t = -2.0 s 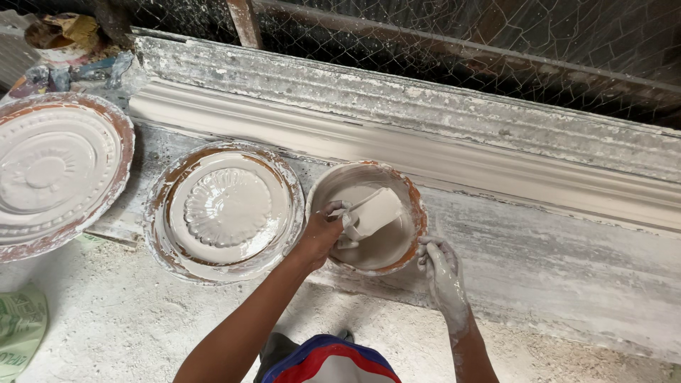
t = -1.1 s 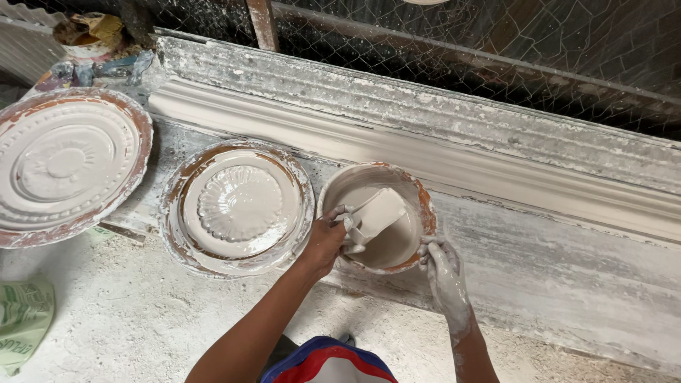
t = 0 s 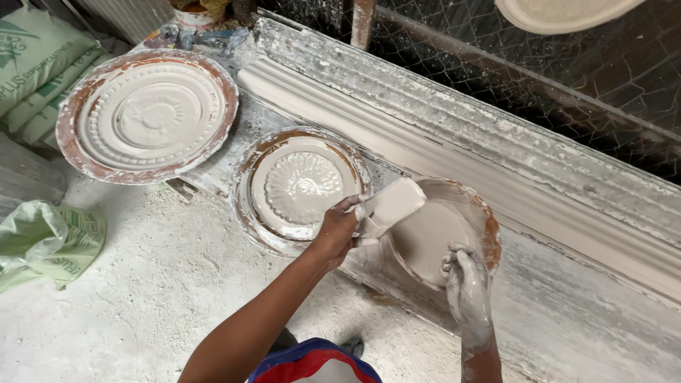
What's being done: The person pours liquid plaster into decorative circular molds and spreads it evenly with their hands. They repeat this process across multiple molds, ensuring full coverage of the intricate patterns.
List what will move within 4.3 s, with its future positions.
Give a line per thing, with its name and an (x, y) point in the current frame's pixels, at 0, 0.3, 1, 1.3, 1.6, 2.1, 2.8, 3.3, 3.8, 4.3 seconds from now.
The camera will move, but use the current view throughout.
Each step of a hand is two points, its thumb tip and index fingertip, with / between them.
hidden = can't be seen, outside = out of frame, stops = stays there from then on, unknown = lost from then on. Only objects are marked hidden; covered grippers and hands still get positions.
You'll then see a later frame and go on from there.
small plaster-coated rectangular scoop: (393, 205) (315, 172) (156, 90) (118, 82) (111, 70) (133, 61) (144, 54) (167, 49) (186, 46) (210, 54)
left hand: (367, 206)/(369, 202) (287, 171)/(296, 169) (127, 91)/(140, 96) (95, 84)/(105, 87) (90, 75)/(98, 77) (117, 64)/(121, 63) (128, 57)/(130, 55) (149, 53)/(150, 46) (170, 50)/(171, 43) (195, 57)/(197, 47)
right hand: (462, 255)/(454, 249) (390, 227)/(382, 222) (271, 161)/(265, 159) (231, 127)/(225, 127) (217, 112)/(212, 112) (197, 106)/(194, 106) (215, 112)/(213, 114) (234, 124)/(233, 125) (238, 124)/(237, 126) (241, 129)/(240, 129)

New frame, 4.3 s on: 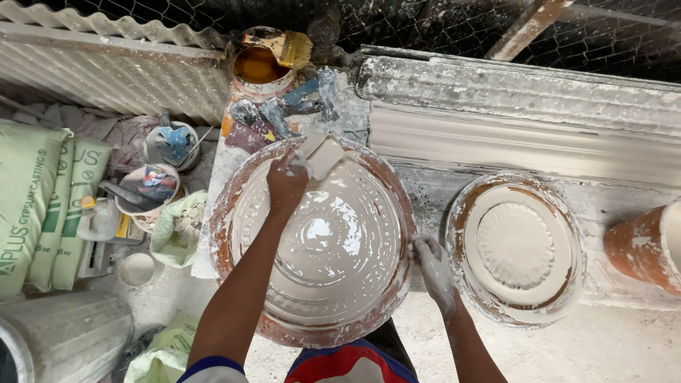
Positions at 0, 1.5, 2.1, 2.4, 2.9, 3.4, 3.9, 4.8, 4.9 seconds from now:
small plaster-coated rectangular scoop: (320, 157) (350, 283) (245, 318) (206, 273) (209, 208) (269, 250) (342, 227) (629, 252) outside
left hand: (304, 169)/(295, 153) (337, 306)/(331, 277) (240, 346)/(220, 324) (211, 304)/(189, 281) (216, 246)/(208, 217) (262, 271)/(258, 242) (334, 245)/(331, 217) (613, 262)/(593, 236) outside
right hand: (418, 242)/(411, 240) (405, 275)/(397, 266) (395, 293)/(385, 286) (391, 291)/(381, 283) (385, 282)/(379, 274) (380, 276)/(375, 267) (413, 282)/(407, 274) (630, 315)/(612, 301) (662, 329)/(641, 313)

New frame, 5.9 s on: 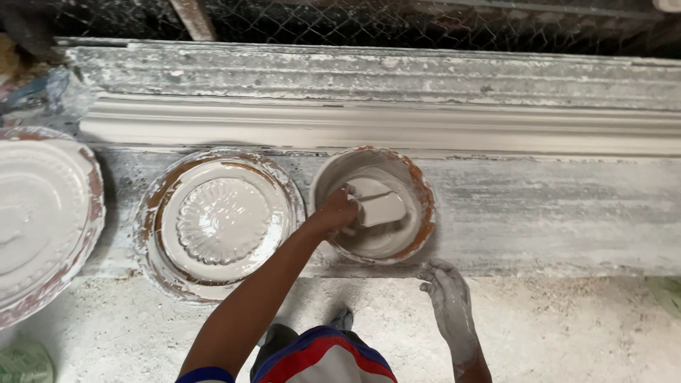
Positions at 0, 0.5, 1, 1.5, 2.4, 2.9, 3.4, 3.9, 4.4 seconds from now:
small plaster-coated rectangular scoop: (376, 205) (328, 203) (176, 195) (168, 185) (216, 165) (255, 187) (260, 226) (228, 267) (161, 284)
left hand: (358, 209)/(357, 196) (299, 210)/(302, 195) (152, 206)/(154, 199) (147, 195)/(145, 191) (200, 173)/(188, 163) (237, 194)/(224, 188) (240, 233)/(236, 218) (209, 283)/(192, 269) (147, 302)/(127, 294)
right hand: (440, 273)/(433, 263) (408, 264)/(400, 257) (304, 262)/(297, 258) (293, 234)/(287, 231) (306, 227)/(301, 224) (309, 234)/(313, 225) (299, 242)/(302, 232) (291, 258)/(291, 246) (275, 264)/(272, 255)

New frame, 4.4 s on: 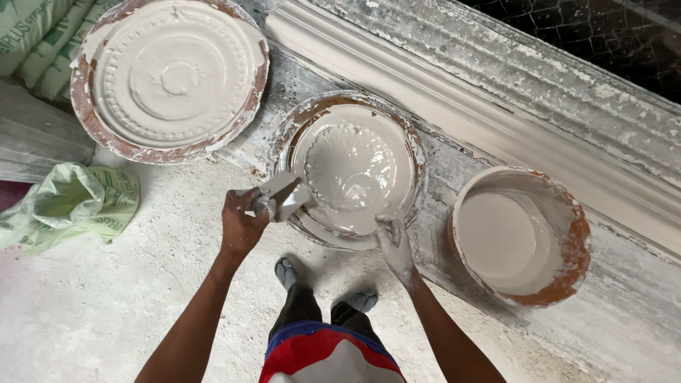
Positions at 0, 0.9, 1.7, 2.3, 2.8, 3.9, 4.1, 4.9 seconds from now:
small plaster-coated rectangular scoop: (285, 195) (280, 118) (324, 78) (397, 111) (318, 132) hidden hidden (297, 112)
left hand: (270, 204)/(258, 189) (266, 133)/(261, 111) (313, 97)/(316, 73) (384, 123)/(391, 102) (304, 154)/(315, 133) (287, 190)/(284, 163) (292, 178)/(296, 156) (303, 139)/(299, 118)
right hand: (378, 228)/(377, 218) (400, 234)/(398, 244) (410, 226)/(411, 228) (426, 219)/(420, 222) (423, 210)/(417, 215) (397, 212)/(399, 211) (401, 217)/(402, 217) (410, 241)/(411, 236)

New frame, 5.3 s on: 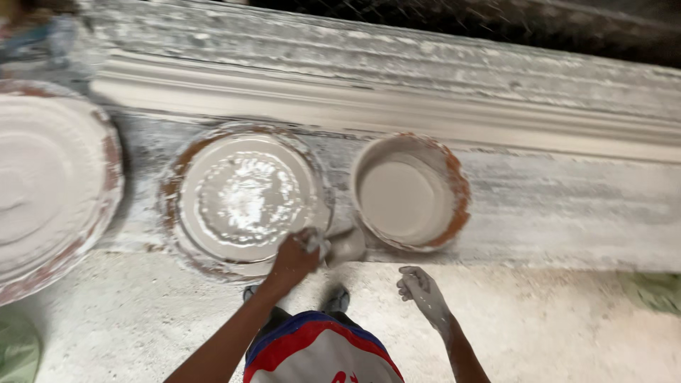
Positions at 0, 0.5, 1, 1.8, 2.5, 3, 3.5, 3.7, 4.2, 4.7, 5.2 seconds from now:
small plaster-coated rectangular scoop: (343, 246) (462, 235) hidden hidden hidden hidden hidden hidden hidden hidden hidden
left hand: (328, 242)/(315, 230) (452, 247)/(442, 237) (260, 268)/(265, 260) (188, 253)/(181, 243) (188, 255)/(181, 240) (190, 256)/(185, 242) (194, 255)/(187, 242) (191, 256)/(189, 245) (196, 256)/(190, 246) stops
right hand: (408, 277)/(402, 273) (510, 302)/(502, 296) (363, 283)/(354, 270) (249, 272)/(235, 245) (180, 225)/(185, 193) (164, 175)/(185, 148) (163, 189)/(187, 160) (150, 187)/(166, 154) (216, 144)/(242, 122) (211, 151)/(239, 132) (241, 141)/(267, 120)

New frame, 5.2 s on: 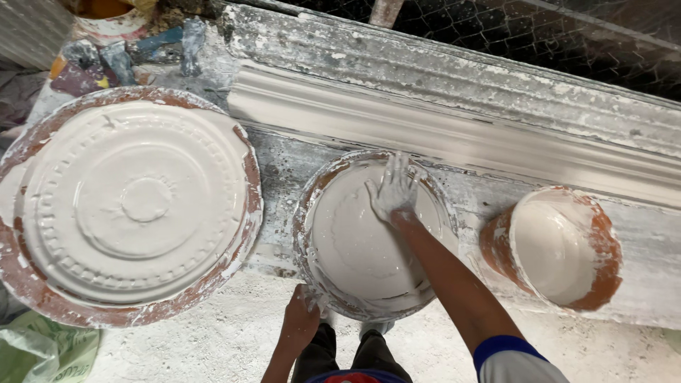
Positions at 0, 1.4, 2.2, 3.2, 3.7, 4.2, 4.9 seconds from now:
left hand: (319, 302)/(303, 284) (334, 307)/(321, 297) (360, 323)/(356, 313) (373, 332)/(359, 321) (367, 336)/(357, 321) (363, 341)/(360, 324) (334, 333)/(330, 311)
right hand: (368, 179)/(392, 157) (386, 192)/(404, 165) (392, 302)/(400, 269) (420, 311)/(430, 274) (408, 323)/(413, 285) (344, 347)/(338, 302) (336, 289)/(331, 257)

